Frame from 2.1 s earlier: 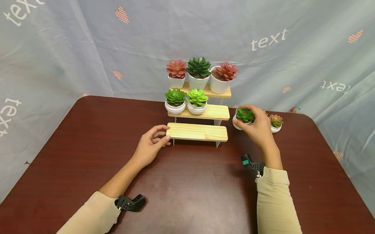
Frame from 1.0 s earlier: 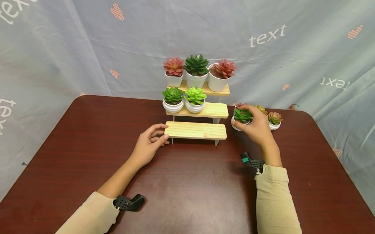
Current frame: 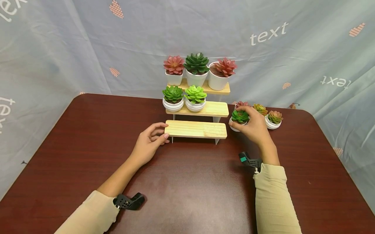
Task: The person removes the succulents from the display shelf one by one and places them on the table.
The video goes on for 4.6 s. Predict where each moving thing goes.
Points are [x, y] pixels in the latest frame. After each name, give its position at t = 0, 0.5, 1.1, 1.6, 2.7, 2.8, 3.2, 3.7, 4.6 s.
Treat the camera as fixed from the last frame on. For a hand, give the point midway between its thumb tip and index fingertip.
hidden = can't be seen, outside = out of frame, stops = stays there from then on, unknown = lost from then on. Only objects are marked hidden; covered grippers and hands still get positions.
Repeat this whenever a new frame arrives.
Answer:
right hand: [225, 116] [224, 118] [221, 120] [221, 119] [223, 120] [224, 120] [227, 120] [232, 118] [233, 118]

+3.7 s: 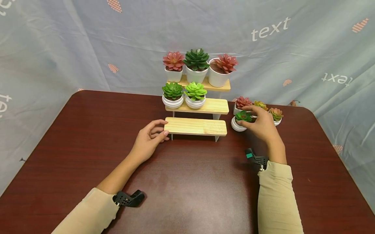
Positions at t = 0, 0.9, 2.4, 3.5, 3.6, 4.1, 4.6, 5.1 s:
right hand: [232, 116] [234, 115] [233, 104] [233, 99] [232, 99] [228, 100] [227, 99] [223, 100]

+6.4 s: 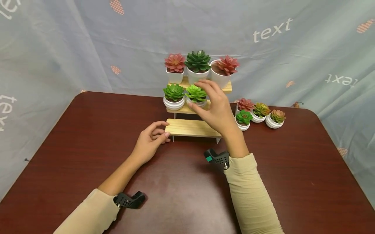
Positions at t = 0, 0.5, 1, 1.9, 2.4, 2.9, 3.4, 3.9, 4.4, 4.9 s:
lime green succulent in round white pot: [196, 97] [196, 97] [196, 97] [241, 109] [264, 121] [259, 127] [259, 123] [260, 121] stops
right hand: [183, 95] [183, 95] [184, 96] [229, 106] [252, 118] [248, 123] [247, 119] [251, 115] [238, 94] [183, 77]

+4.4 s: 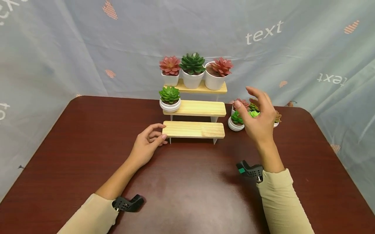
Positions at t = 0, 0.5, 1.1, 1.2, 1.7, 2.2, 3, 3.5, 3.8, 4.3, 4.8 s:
dark green succulent in ribbed white pot: [170, 99] [170, 99] [170, 99] [170, 99] [171, 103] [200, 109] [255, 127] [268, 130] [272, 132] [274, 134] [274, 136]
right hand: [232, 95] [178, 80] [151, 98] [151, 99] [157, 102] [183, 105] [238, 122] [253, 124] [256, 125] [257, 126] [263, 132]

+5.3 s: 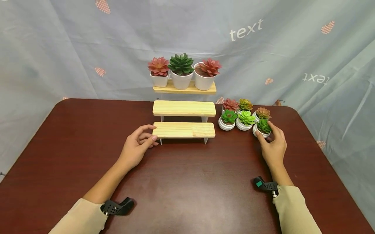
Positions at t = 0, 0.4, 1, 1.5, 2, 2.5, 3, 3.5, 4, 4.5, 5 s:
dark green succulent in ribbed white pot: [262, 129] [261, 123] stops
red succulent in white mug: [206, 74] [206, 74] [206, 74] [206, 74] [206, 74] [206, 74] [205, 74] [206, 74] [208, 75] [215, 78] [223, 86]
right hand: [254, 126] [253, 121] [257, 117] [248, 83] [211, 62] [201, 69] [195, 70] [197, 70] [198, 72] [206, 76] [214, 85]

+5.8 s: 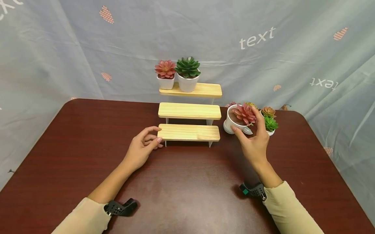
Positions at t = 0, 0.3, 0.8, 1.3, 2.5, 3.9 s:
red succulent in white mug: [241, 118] [236, 128] [235, 134] [233, 136] stops
right hand: [233, 117] [229, 128] [227, 132] [226, 134] [226, 132] [222, 134]

